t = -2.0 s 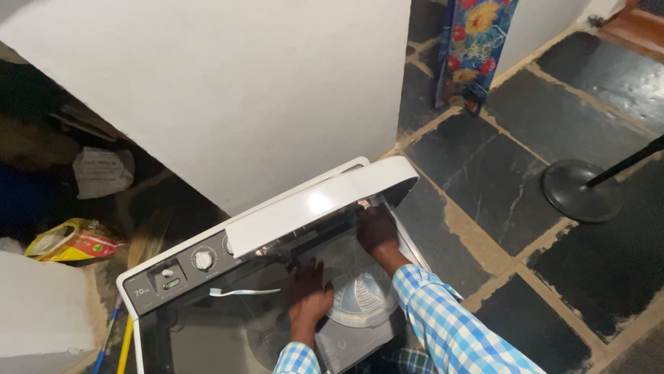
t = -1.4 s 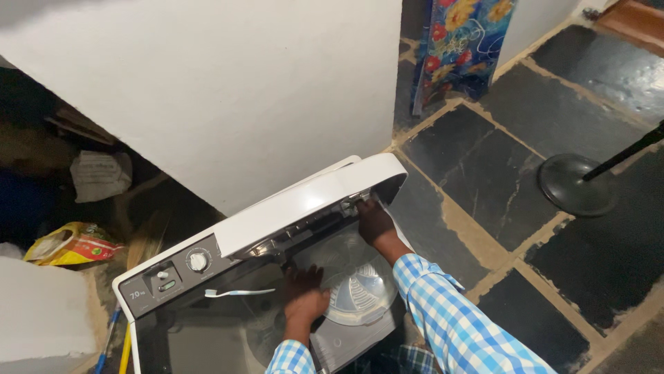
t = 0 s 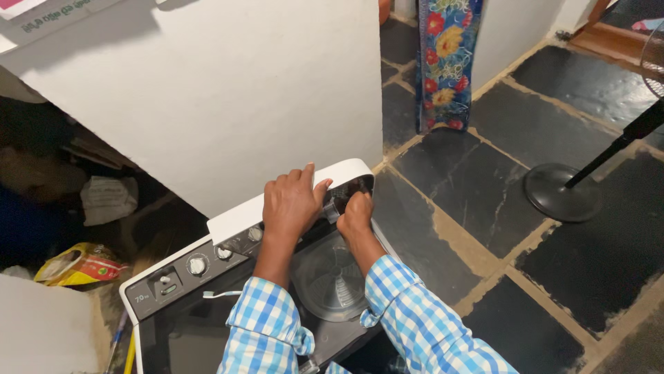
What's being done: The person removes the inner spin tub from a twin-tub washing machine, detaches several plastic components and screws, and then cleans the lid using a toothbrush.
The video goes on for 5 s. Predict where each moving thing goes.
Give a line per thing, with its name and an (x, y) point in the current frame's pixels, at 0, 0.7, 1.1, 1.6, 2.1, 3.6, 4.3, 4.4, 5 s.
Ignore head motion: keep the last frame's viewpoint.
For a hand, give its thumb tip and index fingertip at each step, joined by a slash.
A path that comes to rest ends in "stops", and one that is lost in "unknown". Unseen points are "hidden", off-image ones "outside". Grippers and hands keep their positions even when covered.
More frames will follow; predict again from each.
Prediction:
white-edged FastDry spin lid: (306, 208) (309, 201) (299, 204) (293, 209) (292, 210) (287, 217) stops
clear plastic inner spin cover: (334, 278) (334, 278) (334, 278) (334, 278) (334, 278) (334, 278) (334, 278) (325, 277) (319, 236)
small greenish cleaning rag: hidden hidden hidden hidden hidden hidden hidden (360, 263) (378, 249)
left hand: (329, 182)/(309, 164) (315, 179)/(314, 166) (296, 188)/(299, 172) (272, 194)/(274, 182) (271, 197)/(273, 185) (335, 287)/(339, 261) (364, 329)/(352, 294) (362, 324)/(353, 294) (315, 237)/(300, 247)
right hand: (353, 190)/(353, 176) (288, 209)/(296, 199) (287, 206)/(300, 189) (295, 203)/(298, 202) (237, 246)/(235, 231) (332, 289)/(331, 280) (362, 296)/(344, 280) (375, 286)/(357, 269) (387, 257)/(381, 247)

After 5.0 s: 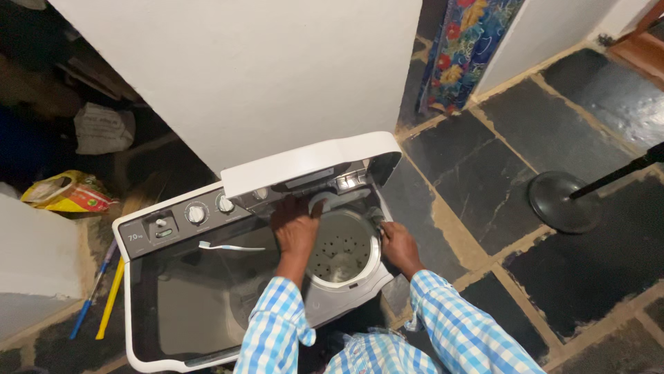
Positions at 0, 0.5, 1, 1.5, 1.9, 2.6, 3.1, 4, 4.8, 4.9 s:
clear plastic inner spin cover: (332, 202) (324, 197) (317, 197) (314, 201) (320, 196) stops
small greenish cleaning rag: (379, 226) (377, 233) (350, 186) (351, 189) (333, 218) (303, 267) (304, 270) hidden hidden hidden
left hand: (323, 204)/(305, 211) (298, 202)/(292, 198) (290, 204)/(296, 194) (284, 209)/(292, 196) (288, 210)/(291, 199) (281, 238)/(284, 218) (289, 261)/(282, 252) (291, 285)/(281, 258) (312, 282)/(307, 255) (316, 284)/(304, 257)
right hand: (387, 235)/(382, 225) (384, 231)/(381, 226) (351, 184)/(353, 178) (352, 185)/(354, 182) (300, 206)/(303, 204) (310, 270)/(309, 266) (311, 283)/(307, 278) (298, 258)/(298, 253) (304, 267)/(307, 268) (305, 261)/(303, 262)

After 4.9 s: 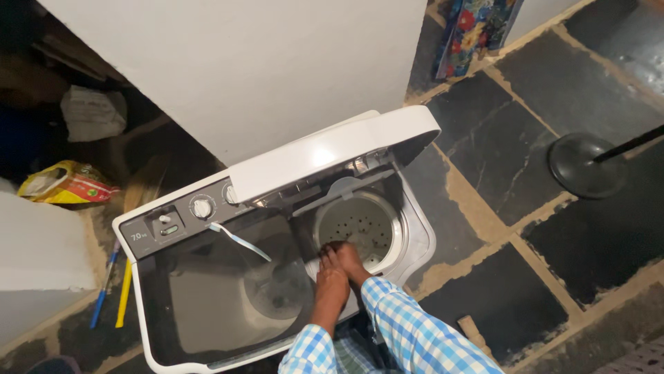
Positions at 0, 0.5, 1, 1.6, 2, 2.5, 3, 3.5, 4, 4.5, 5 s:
small greenish cleaning rag: hidden hidden hidden hidden hidden hidden hidden hidden (357, 261) (376, 244) (396, 226)
left hand: (341, 274)/(328, 247) (348, 281)/(349, 271) (355, 285)/(353, 279) (359, 283)/(355, 278) (359, 287)/(355, 279) (356, 290)/(354, 276) (368, 300)/(360, 279) (358, 290)/(357, 280) (357, 289)/(362, 278) (359, 289)/(360, 273) (352, 260)/(350, 235)
right hand: (327, 251)/(325, 250) (382, 265)/(384, 260) (394, 233)/(394, 233) (378, 207)/(375, 200) (367, 202)/(365, 199) (359, 204)/(355, 193) (328, 222)/(326, 225) (336, 267)/(334, 262) (376, 266)/(374, 263) (392, 238)/(394, 237) (391, 251)/(392, 248)

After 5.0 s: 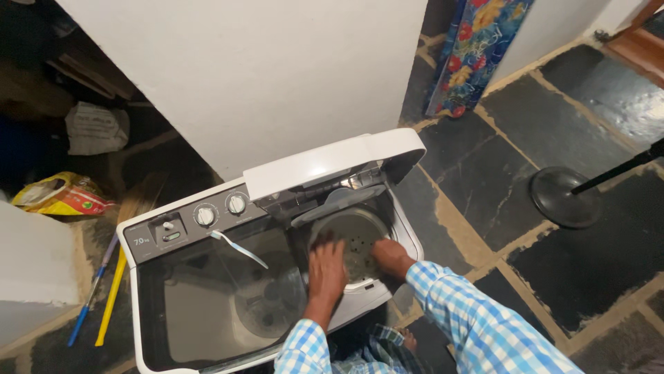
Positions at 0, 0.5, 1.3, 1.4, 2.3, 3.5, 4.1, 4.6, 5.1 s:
clear plastic inner spin cover: (338, 204) (349, 213) (351, 240) stops
small greenish cleaning rag: (384, 237) (405, 218) hidden hidden hidden (325, 309) hidden hidden hidden
left hand: (342, 265)/(341, 241) (346, 222)/(335, 233) (354, 300)/(347, 270) (352, 302)/(348, 271) (352, 306)/(350, 274) (332, 281)/(330, 270) (335, 309)/(330, 302) (322, 312)/(327, 306) (324, 321)/(325, 317)
right hand: (380, 261)/(380, 258) (413, 219)/(413, 218) (383, 205)/(381, 202) (379, 195)/(377, 188) (328, 236)/(317, 226) (343, 305)/(332, 305) (305, 228)/(301, 220) (292, 240)/(289, 238) (297, 233)/(299, 230)

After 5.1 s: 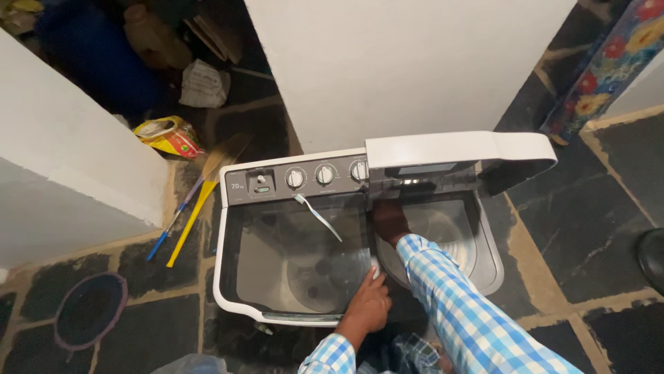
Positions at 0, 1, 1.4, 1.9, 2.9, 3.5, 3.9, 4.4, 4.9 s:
white and blue toothbrush: (320, 217) (320, 217) (320, 217) (320, 217) (320, 217) (320, 217) (320, 217) (313, 224) (311, 241)
white-edged FastDry spin lid: (456, 162) (456, 162) (456, 162) (452, 166) (441, 243) (434, 245) stops
small greenish cleaning rag: hidden (382, 275) (403, 300) (455, 295) (530, 222) (509, 230) (438, 208) (389, 237) (341, 263)
left hand: (384, 308)/(384, 305) (372, 265)/(378, 248) (360, 217)/(357, 211) (364, 159)/(360, 129) (402, 303)/(375, 265) (416, 327)/(399, 288) (386, 288)/(396, 268) (333, 241)/(335, 227) (323, 269)/(327, 261)
right hand: (372, 218)/(374, 216) (391, 287)/(383, 279) (419, 318)/(410, 308) (468, 312)/(462, 303) (532, 234)/(526, 225) (514, 244)/(513, 235) (439, 220)/(437, 207) (403, 256)/(389, 239) (365, 283)/(347, 259)

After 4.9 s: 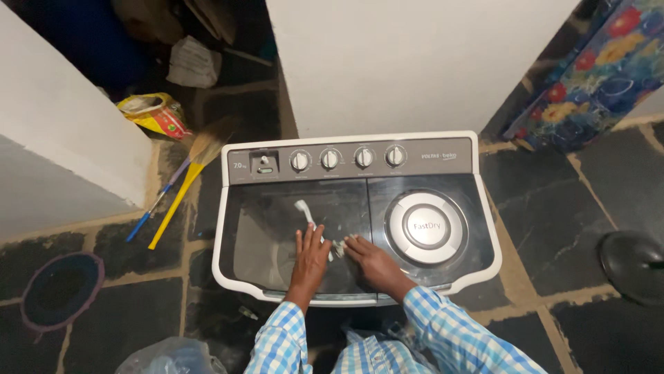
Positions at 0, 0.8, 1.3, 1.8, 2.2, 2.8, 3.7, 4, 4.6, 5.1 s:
white and blue toothbrush: (312, 224) (324, 237) (254, 230) (221, 215) (215, 215) (200, 230) (185, 218) (185, 208) stops
small greenish cleaning rag: (340, 247) (358, 235) (362, 239) (360, 239) (362, 238) (332, 235) (344, 239) (341, 230) (352, 228) (353, 227)
tinted transparent wash tub lid: (295, 241) (295, 241) (297, 244) (296, 233) (290, 233) (279, 246) (265, 242) (264, 237) (260, 240) (267, 237)
left hand: (322, 253)/(327, 245) (310, 262)/(314, 252) (253, 248)/(249, 239) (232, 226)/(234, 232) (227, 223)/(232, 232) (217, 231)/(222, 252) (197, 216)/(200, 239) (197, 212)/(197, 234) (194, 214)/(195, 232) (207, 213)/(201, 226)
right hand: (363, 267)/(347, 244) (377, 252)/(364, 235) (373, 253)/(367, 237) (358, 260)/(362, 243) (359, 252)/(364, 242) (337, 252)/(338, 234) (343, 248)/(345, 242) (343, 243)/(345, 237) (352, 242)/(354, 239) (351, 240)/(358, 235)

